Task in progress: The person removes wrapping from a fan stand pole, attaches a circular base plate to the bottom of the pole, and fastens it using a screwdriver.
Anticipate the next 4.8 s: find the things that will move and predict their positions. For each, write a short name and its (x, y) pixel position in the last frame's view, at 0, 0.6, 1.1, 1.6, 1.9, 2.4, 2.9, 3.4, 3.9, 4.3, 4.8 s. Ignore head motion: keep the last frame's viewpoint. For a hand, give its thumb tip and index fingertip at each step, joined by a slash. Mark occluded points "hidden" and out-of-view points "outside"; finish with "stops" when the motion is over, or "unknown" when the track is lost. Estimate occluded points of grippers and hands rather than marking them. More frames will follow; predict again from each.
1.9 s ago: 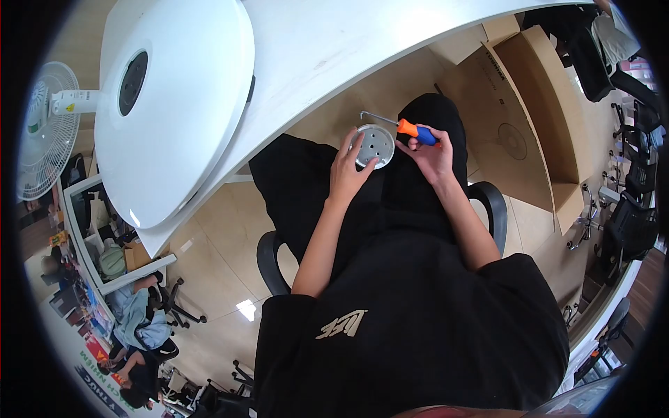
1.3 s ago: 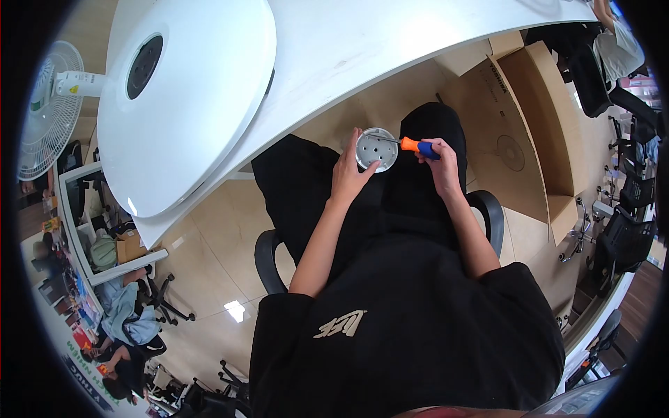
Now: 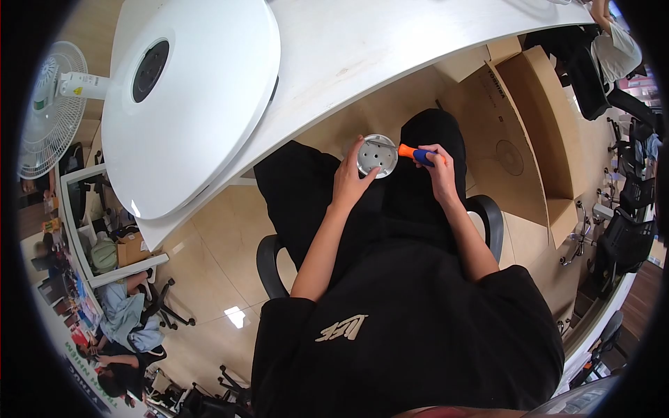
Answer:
orange and blue screwdriver: (407, 152) (406, 152) (407, 152) (408, 154) (409, 154) (411, 153) (412, 151) (412, 152) (409, 152) (401, 153) (391, 146)
left hand: (378, 169)/(361, 138) (378, 168)/(362, 139) (377, 168)/(362, 140) (378, 169)/(368, 145) stops
right hand: (428, 155)/(419, 149) (428, 156)/(419, 149) (430, 156)/(420, 150) (430, 158)/(421, 152) (431, 158)/(423, 153) (434, 157)/(425, 152) (435, 151)/(426, 149) (434, 151)/(426, 150) (429, 150)/(424, 148) (410, 155)/(415, 148) (388, 147)/(401, 139)

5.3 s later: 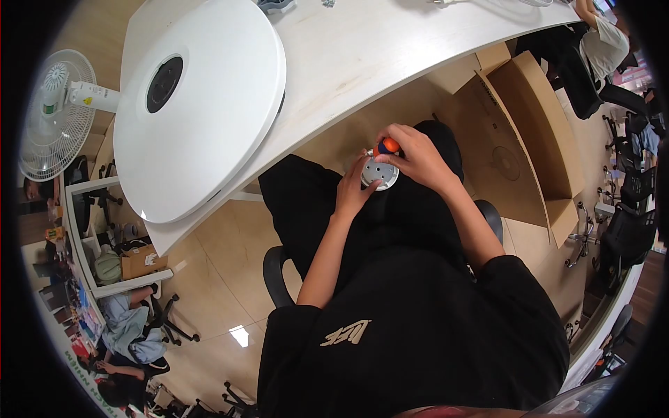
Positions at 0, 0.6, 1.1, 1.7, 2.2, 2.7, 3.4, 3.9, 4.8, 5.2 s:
fan pole with round metal end plate: (379, 170) (378, 170) (378, 172) (374, 175) (367, 182) (367, 179) (370, 175) (368, 171) (374, 176) (378, 175)
right hand: (379, 159)/(382, 138) (382, 154)/(378, 136) (383, 157)/(377, 142) (382, 164)/(380, 149) (381, 164)/(385, 152) (377, 158)/(383, 147) (376, 168)/(379, 146) (378, 164)/(380, 140) (377, 162)/(375, 140) (371, 160)/(371, 145)

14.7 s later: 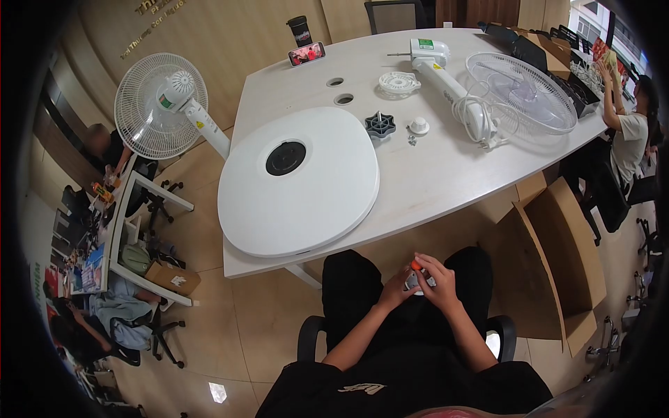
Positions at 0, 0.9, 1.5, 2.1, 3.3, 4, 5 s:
orange and blue screwdriver: (416, 266) (424, 265) (423, 260) (425, 260) (474, 228) (449, 170) (442, 166)
right hand: (415, 272)/(418, 261) (425, 272)/(425, 261) (425, 266)/(425, 253) (424, 266)/(427, 254) (495, 255)/(511, 243) (454, 197)/(471, 192) (449, 187)/(463, 184)

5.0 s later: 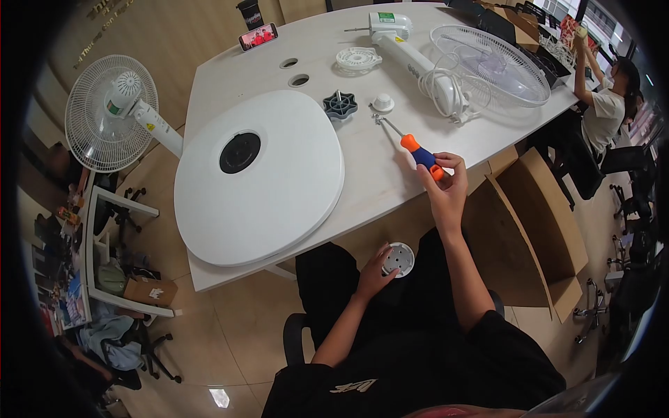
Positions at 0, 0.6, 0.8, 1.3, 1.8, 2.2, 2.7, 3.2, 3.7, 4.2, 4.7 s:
orange and blue screwdriver: (412, 145) (431, 146) (435, 153) (451, 259) (427, 268) stops
small silver screw: (380, 120) (400, 118) (399, 127) (395, 213) (390, 268) stops
right hand: (421, 167)/(436, 163) (442, 171)/(457, 166) (454, 175)/(468, 168) (478, 256)/(484, 246) (448, 267)/(452, 261) (442, 267)/(447, 261) stops

